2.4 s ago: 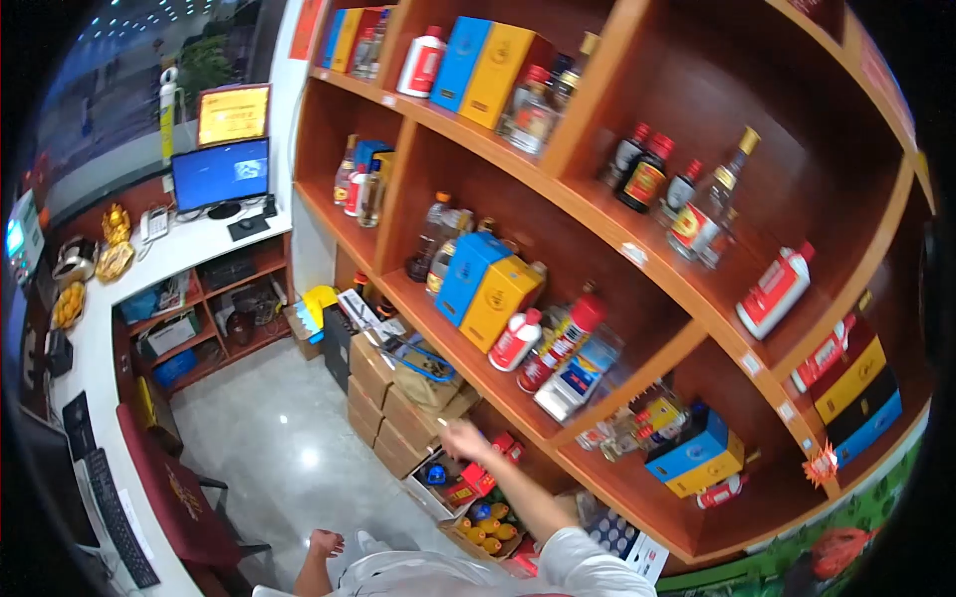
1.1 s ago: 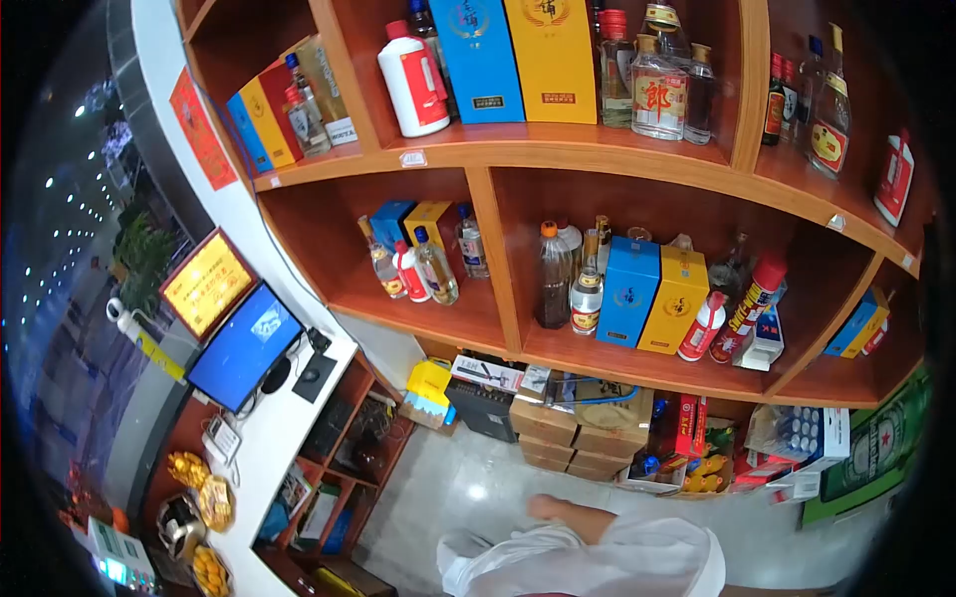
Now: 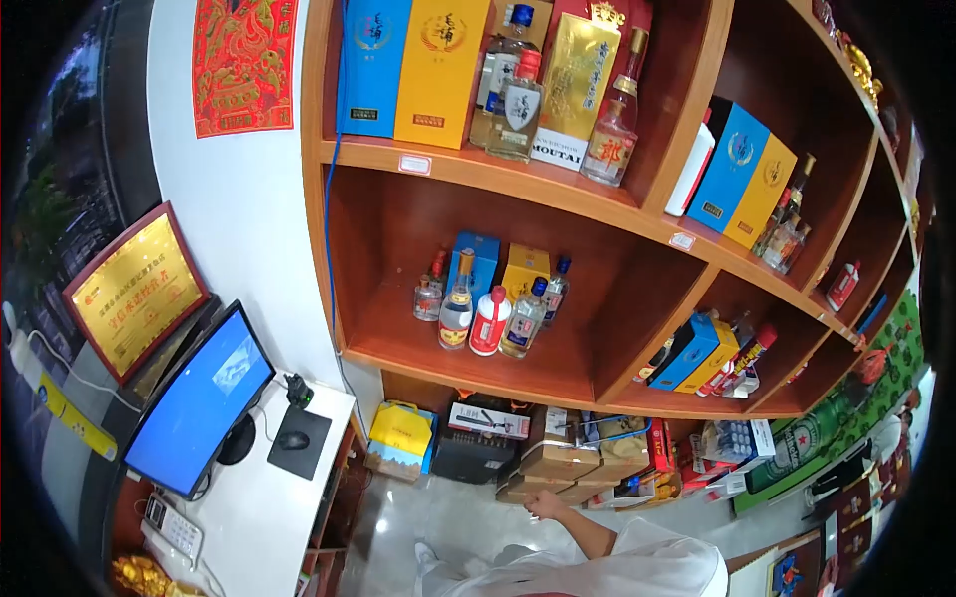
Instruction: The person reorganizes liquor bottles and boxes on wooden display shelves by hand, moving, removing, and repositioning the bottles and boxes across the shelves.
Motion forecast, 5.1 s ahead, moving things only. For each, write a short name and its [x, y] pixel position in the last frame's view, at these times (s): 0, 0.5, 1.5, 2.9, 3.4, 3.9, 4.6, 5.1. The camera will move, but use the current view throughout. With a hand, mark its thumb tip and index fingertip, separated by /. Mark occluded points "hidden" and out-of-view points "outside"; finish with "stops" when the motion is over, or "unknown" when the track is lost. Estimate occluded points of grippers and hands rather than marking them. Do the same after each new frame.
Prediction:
left hand: outside [377, 540]/[380, 542] [381, 547]/[383, 555] [563, 537]/[559, 538] [632, 523]/[629, 527] [681, 508]/[681, 512] outside outside
right hand: [523, 507]/[525, 510] [560, 571]/[563, 573] [555, 555]/[556, 557] outside [684, 595]/outside [717, 549]/[711, 552] [688, 524]/[685, 526] [637, 528]/[636, 530]

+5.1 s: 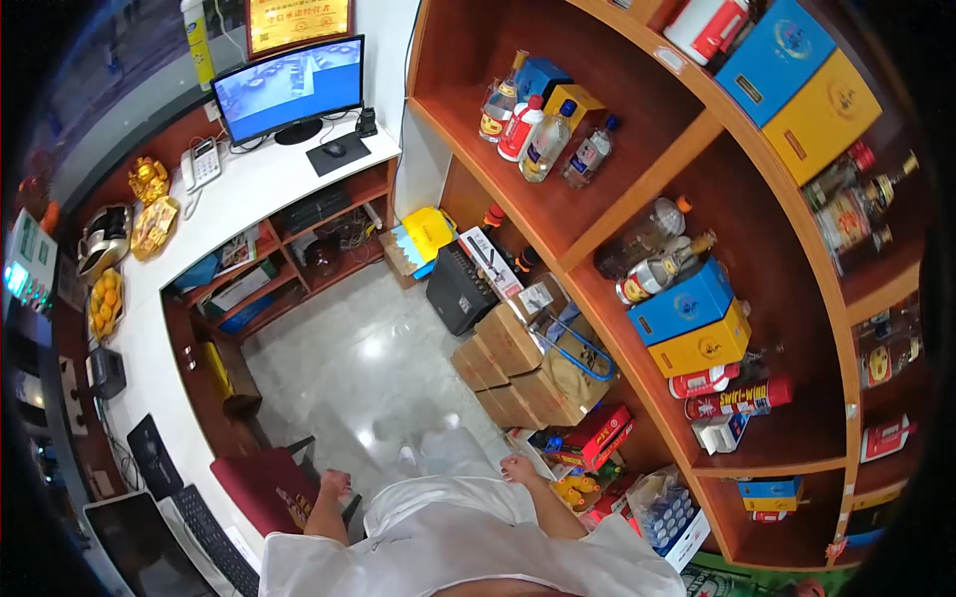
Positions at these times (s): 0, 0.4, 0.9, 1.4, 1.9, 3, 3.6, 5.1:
clear blue-capped liquor bottle: [545, 145] [545, 145] [545, 145] [551, 144] [584, 179] [604, 178] [616, 174] [614, 173]
clear blue-capped liquor bottle: [589, 154] [589, 154] [589, 154] [589, 154] [589, 154] [589, 154] [592, 152] [624, 184]
left hand: [348, 474]/[350, 480] [353, 365]/[350, 368] [416, 204]/[418, 205] [473, 176]/[478, 177] [518, 177]/[532, 172] [582, 206]/[599, 191] [570, 191]/[570, 158] [587, 217]/[594, 193]
right hand: [500, 463]/[498, 465] [485, 411]/[484, 417] [503, 193]/[501, 194] [539, 129]/[572, 129] [572, 164]/[606, 163] [589, 162]/[627, 172] [605, 159]/[637, 164] [593, 161]/[635, 164]

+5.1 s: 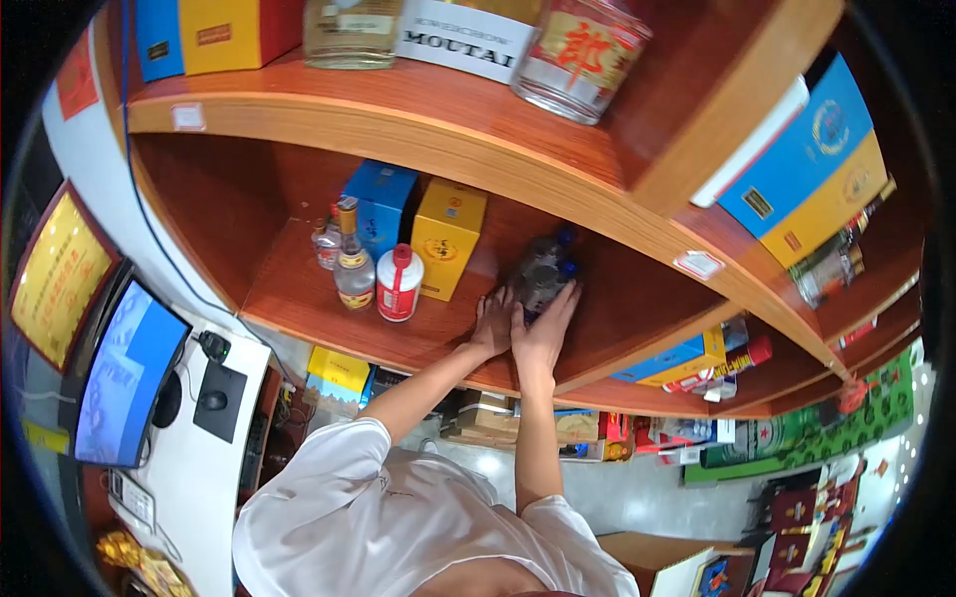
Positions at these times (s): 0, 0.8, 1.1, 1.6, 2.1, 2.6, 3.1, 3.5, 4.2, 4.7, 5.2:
white bottle with red label and cap: [399, 284] [399, 282] [416, 289] [471, 310] stops
tall clear bottle with gold cap and yellow label: [353, 267] [353, 267] [354, 266] [422, 287] stops
small clear bottle with bronze cap and red lettering: [327, 246] [327, 246] [327, 246] [327, 246] [327, 246] [327, 242] [328, 248] [328, 248] [330, 250] [324, 251] [308, 252]
left hand: [521, 321]/[509, 285] [364, 310]/[333, 273] [367, 301]/[341, 271] [422, 323]/[401, 286] [326, 256]/[307, 225] [339, 253]/[330, 204] [339, 256]/[332, 206] [342, 258]/[336, 205] [345, 260]/[339, 203] [340, 255]/[327, 205] [327, 252]/[312, 212]
right hand: [523, 303]/[574, 281] [380, 308]/[415, 274] [397, 316]/[432, 286] [447, 330]/[486, 307] [446, 332]/[482, 313] stops

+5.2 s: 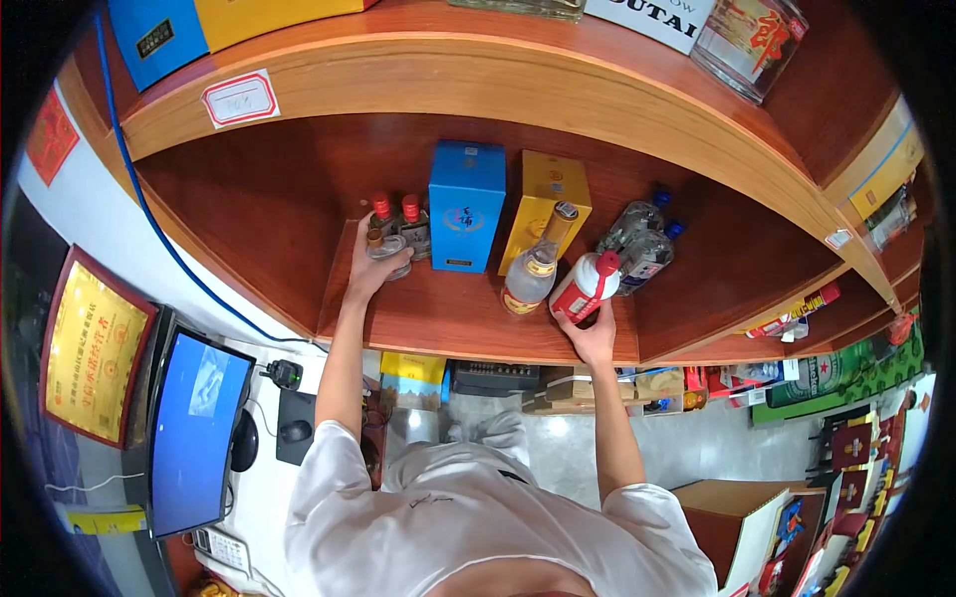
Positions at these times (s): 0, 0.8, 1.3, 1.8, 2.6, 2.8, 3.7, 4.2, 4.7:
flat clear red-capped bottle with white label: [384, 219] [384, 219] [384, 219] [377, 222] [368, 225] [366, 226] [367, 186] [351, 169] [356, 166]
flat clear red-capped bottle with white label: [415, 231] [415, 231] [415, 231] [414, 233] [406, 222] [389, 207] [396, 159] [385, 153] [399, 222]
left hand: [412, 251]/[383, 210] [407, 251]/[379, 218] [389, 239]/[361, 198] [426, 224]/[414, 189] [414, 210]/[394, 179] [399, 189]/[376, 166] [385, 154]/[369, 102] [366, 128]/[353, 95] [336, 115]/[329, 101]
right hand: [559, 313]/[587, 290] [560, 315]/[586, 289] [559, 314]/[587, 289] [561, 314]/[586, 294] [561, 316]/[586, 294] [560, 316]/[588, 291] [391, 225]/[422, 161] [367, 162]/[382, 116] [369, 224]/[379, 208]

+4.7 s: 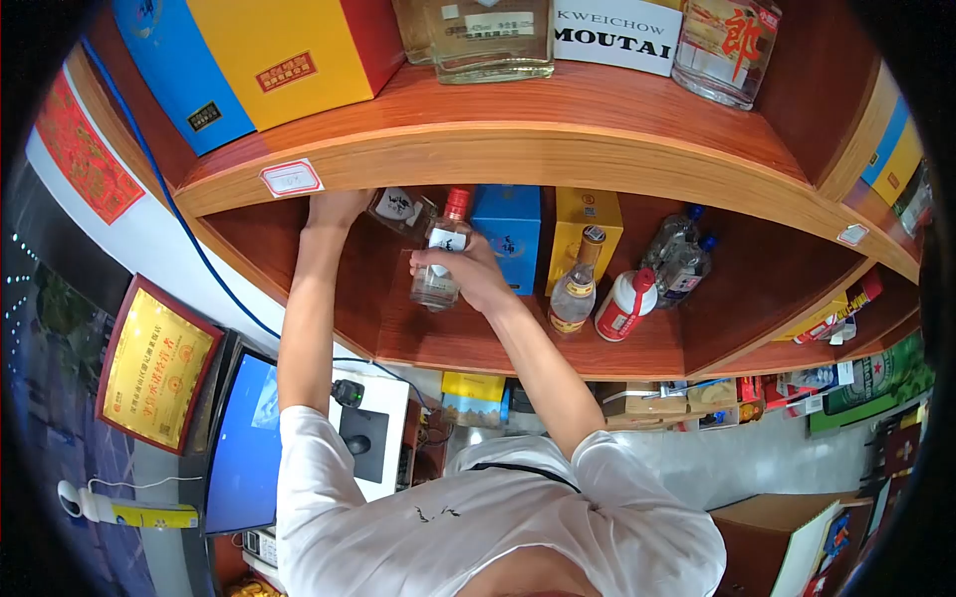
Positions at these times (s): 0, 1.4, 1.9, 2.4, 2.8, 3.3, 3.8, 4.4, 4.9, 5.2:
flat clear red-capped bottle with white label: [399, 209] [457, 366] [715, 538] [767, 556] [831, 472] hidden hidden hidden hidden hidden
flat clear red-capped bottle with white label: [444, 254] [577, 430] [687, 584] [731, 574] [811, 511] hidden hidden hidden hidden hidden
left hand: [378, 160]/[371, 147] [451, 372]/[462, 336] [695, 553]/[716, 544] [756, 571]/[767, 561] [826, 487]/[835, 476] unknown
right hand: [417, 257]/[425, 242] [566, 454]/[558, 427] [688, 594]/[695, 572] [734, 581]/[742, 566] [813, 517]/[817, 500] unknown

